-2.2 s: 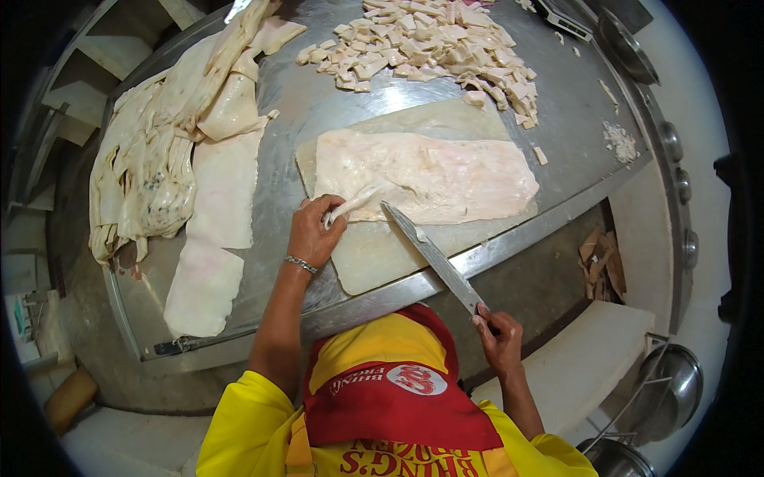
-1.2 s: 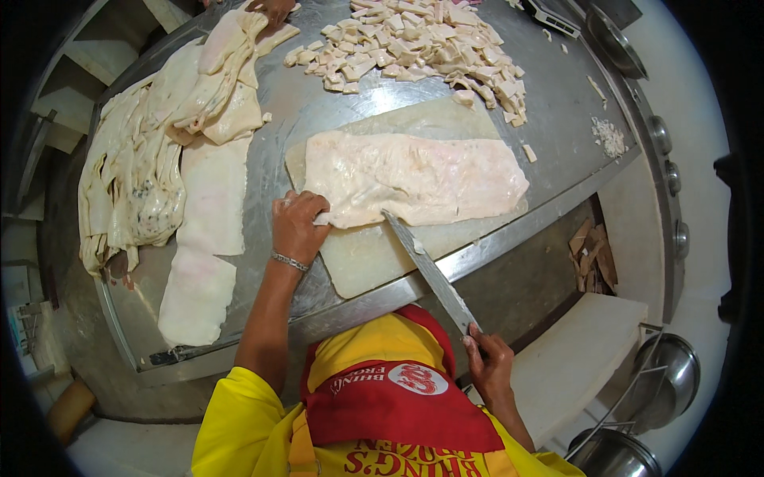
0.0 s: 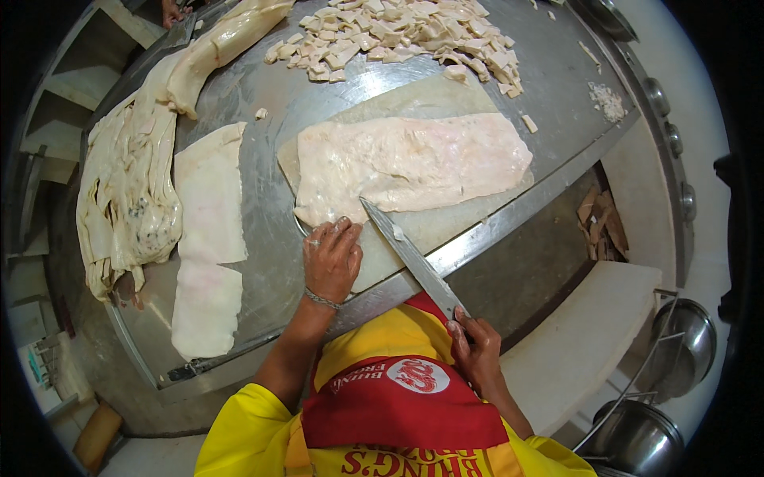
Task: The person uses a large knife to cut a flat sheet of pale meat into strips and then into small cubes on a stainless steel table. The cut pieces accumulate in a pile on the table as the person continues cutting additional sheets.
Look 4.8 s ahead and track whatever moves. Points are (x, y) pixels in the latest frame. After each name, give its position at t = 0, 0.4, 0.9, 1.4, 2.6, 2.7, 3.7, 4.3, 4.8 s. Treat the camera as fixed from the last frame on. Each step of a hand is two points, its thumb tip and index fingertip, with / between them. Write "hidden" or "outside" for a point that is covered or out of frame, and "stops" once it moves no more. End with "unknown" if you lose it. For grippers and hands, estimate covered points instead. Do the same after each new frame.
large knife with wooden handle: (417, 265) (448, 270) (468, 257) (513, 231) (593, 181) (588, 178) (540, 128) (541, 104) (521, 103)
pale fatty meat sheet: (409, 165) (412, 162) (411, 163) (411, 163) (411, 163) (411, 163) (416, 162) (475, 145) (453, 154)
left hand: (352, 245)/(357, 227) (355, 244)/(359, 226) (356, 244)/(356, 226) (498, 243)/(507, 211) (380, 156)/(346, 150) (362, 167)/(325, 165) (309, 151)/(287, 160) (484, 155)/(469, 161) (443, 150)/(391, 156)
right hand: (455, 329)/(459, 312) (472, 334)/(479, 318) (494, 323)/(503, 307) (541, 289)/(553, 272) (608, 224)/(601, 221) (606, 219)/(599, 217) (578, 165)/(569, 170) (578, 138)/(570, 143) (563, 135)/(555, 138)

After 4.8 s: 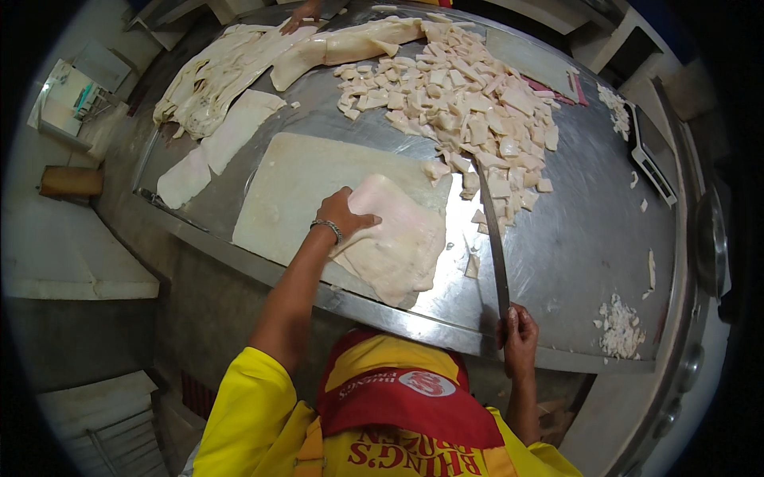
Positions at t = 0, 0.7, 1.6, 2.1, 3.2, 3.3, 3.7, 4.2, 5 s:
large knife with wooden handle: (497, 248) (431, 212) (311, 151) (420, 241) (324, 180) (353, 202) (445, 286) (307, 191) (428, 294)
pale fatty meat sheet: (392, 236) (348, 214) stops
left hand: (380, 224)/(349, 199) (319, 191)/(314, 172) (323, 187)/(312, 174) (314, 184)/(300, 172) (313, 192)/(303, 186) (310, 191)/(302, 185) (301, 192)/(290, 186) (304, 201)/(294, 196) (292, 200)/(285, 195)
right hand: (511, 309)/(503, 306) (462, 276)/(459, 268) (349, 185)/(354, 179) (463, 289)/(471, 279) (364, 219)/(367, 207) (394, 248)/(399, 234) (488, 339)/(499, 333) (349, 228)/(353, 217) (468, 342)/(478, 334)

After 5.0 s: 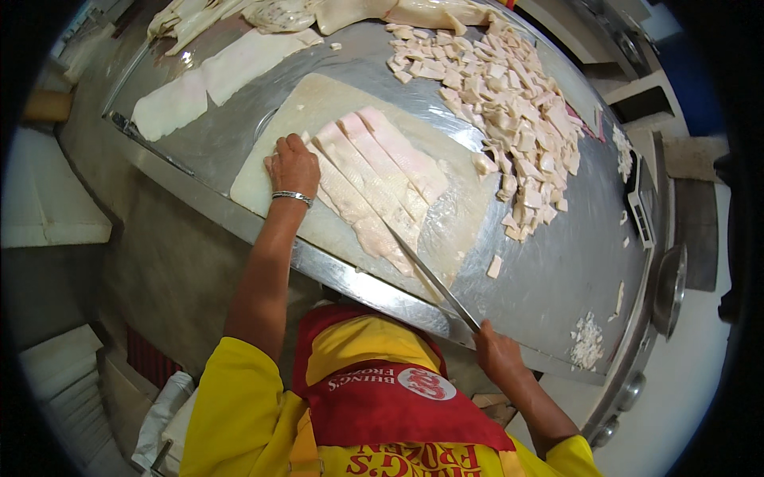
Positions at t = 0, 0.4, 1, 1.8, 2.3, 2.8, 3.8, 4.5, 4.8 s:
large knife with wooden handle: (437, 284) (486, 290) (431, 320) (428, 303) (418, 272) (420, 248) (395, 174) (377, 172) (372, 131)
pale fatty meat sheet: (374, 185) (370, 180) (379, 189) (353, 189) (348, 165) (346, 171) (350, 177) stops
left hand: (303, 152)/(296, 145) (303, 195)/(329, 124) (309, 181)/(397, 152) (313, 215)/(380, 147) (365, 170)/(362, 137) (365, 180)/(362, 142) (370, 185)/(371, 152) (355, 192)/(357, 158) (358, 190)/(358, 156)
right hand: (473, 338)/(481, 330) (498, 357)/(506, 360) (403, 386)/(405, 391) (399, 369)/(398, 379) (393, 348)/(394, 355) (406, 322)/(411, 329) (391, 247)/(402, 237) (383, 255)/(393, 238) (378, 215)/(387, 198)

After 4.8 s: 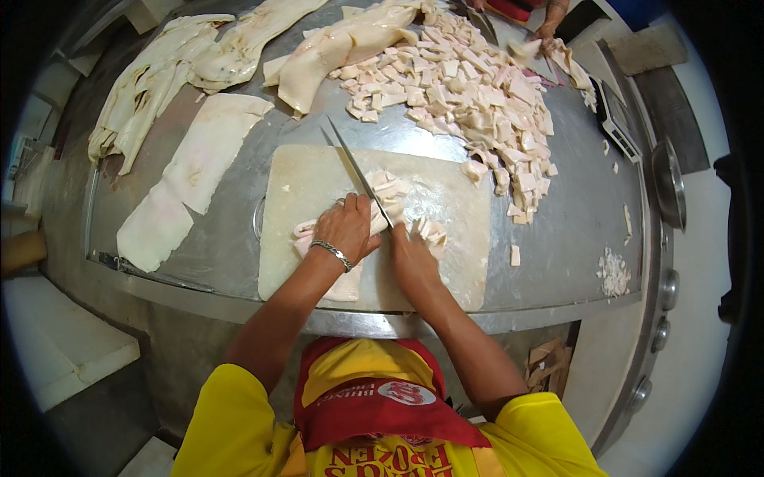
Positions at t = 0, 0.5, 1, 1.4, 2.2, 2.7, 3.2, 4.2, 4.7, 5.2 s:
large knife with wooden handle: (362, 178) (402, 252) (346, 185) (406, 243) (344, 212) (395, 224) (350, 209) (397, 253) (344, 221) (347, 219)
pale fatty meat sheet: (362, 233) (364, 229) (368, 229) (363, 235) (369, 228) (379, 225) (378, 218) (382, 213) (372, 219) (382, 213)
left hand: (372, 239)/(359, 208) (362, 258)/(335, 216) (365, 252)/(349, 219) (361, 264)/(323, 206) (357, 259)/(337, 228) (368, 265)/(328, 204) (367, 260)/(330, 210) (359, 247)/(330, 206) (350, 258)/(314, 229) (351, 237)/(327, 210)
right hand: (400, 254)/(401, 236) (447, 320)/(457, 313) (395, 259)/(394, 235) (447, 312)/(455, 305) (398, 271)/(397, 252) (432, 300)/(437, 284) (400, 276)/(401, 263) (441, 302)/(445, 288) (397, 278)/(396, 265) (394, 281)/(397, 268)

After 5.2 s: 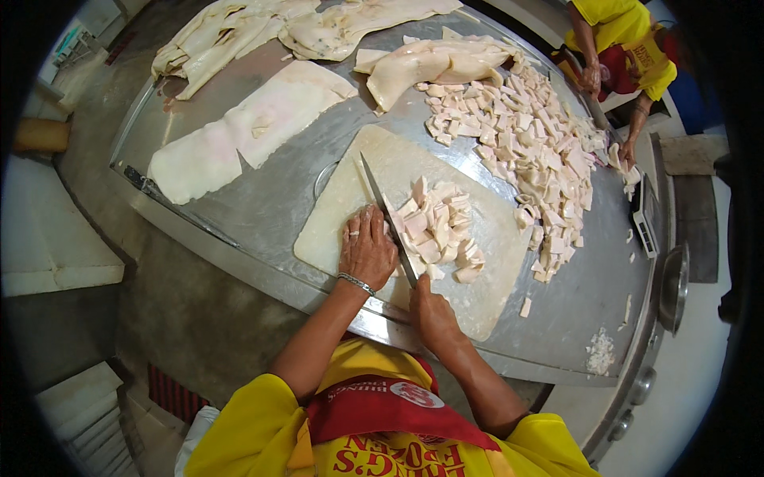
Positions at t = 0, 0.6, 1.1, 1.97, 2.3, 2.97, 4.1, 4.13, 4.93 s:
large knife with wooden handle: (390, 223) (381, 200) (412, 281) (409, 193) (378, 199) (383, 191) (508, 174) (511, 170) (486, 222)
pale fatty meat sheet: (427, 229) (429, 222) (431, 223) (428, 213) (428, 211) (432, 212) (525, 157) (529, 155) hidden
left hand: (388, 241)/(375, 208) (386, 223)/(372, 196) (373, 208)/(359, 180) (326, 217)/(311, 206) (376, 212)/(365, 190) (385, 209)/(379, 188) (219, 265)/(215, 260) (214, 271)/(210, 267) (263, 137)/(259, 111)
right hand: (415, 295)/(420, 284) (410, 275)/(413, 264) (445, 349)/(455, 340) (405, 267)/(413, 250) (402, 274)/(407, 264) (405, 268)/(409, 254) (514, 230)/(516, 223) (525, 227)/(527, 221) (479, 282)/(490, 264)

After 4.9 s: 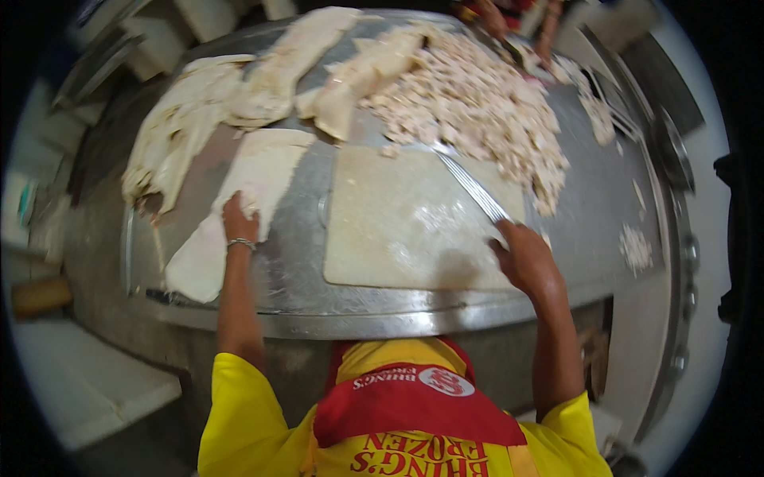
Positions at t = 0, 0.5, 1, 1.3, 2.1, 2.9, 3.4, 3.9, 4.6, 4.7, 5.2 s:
large knife with wooden handle: (475, 191) (495, 212) (495, 212) (495, 212) (504, 205) (487, 173) (557, 266) (590, 268) (542, 250) (532, 256) (477, 273)
long notched pale meat sheet: (239, 212) (239, 212) (239, 212) (239, 212) (248, 216) (202, 164) (553, 109) (431, 225) (412, 230) (412, 230) (422, 227)
left hand: (252, 213)/(237, 193) (292, 200)/(293, 198) (407, 149)/(414, 134) (404, 106)/(408, 102) (202, 274)/(187, 265) (142, 133)/(151, 120) unknown
right hand: (491, 246)/(494, 226) (273, 381)/(259, 344) (473, 285)/(483, 274) (513, 284)/(520, 274) (535, 270)/(539, 257) (506, 229)/(508, 231) (558, 322)/(549, 323) (574, 340)/(569, 336) (524, 321)/(526, 312) (526, 324)/(526, 316) (498, 336)/(504, 325)

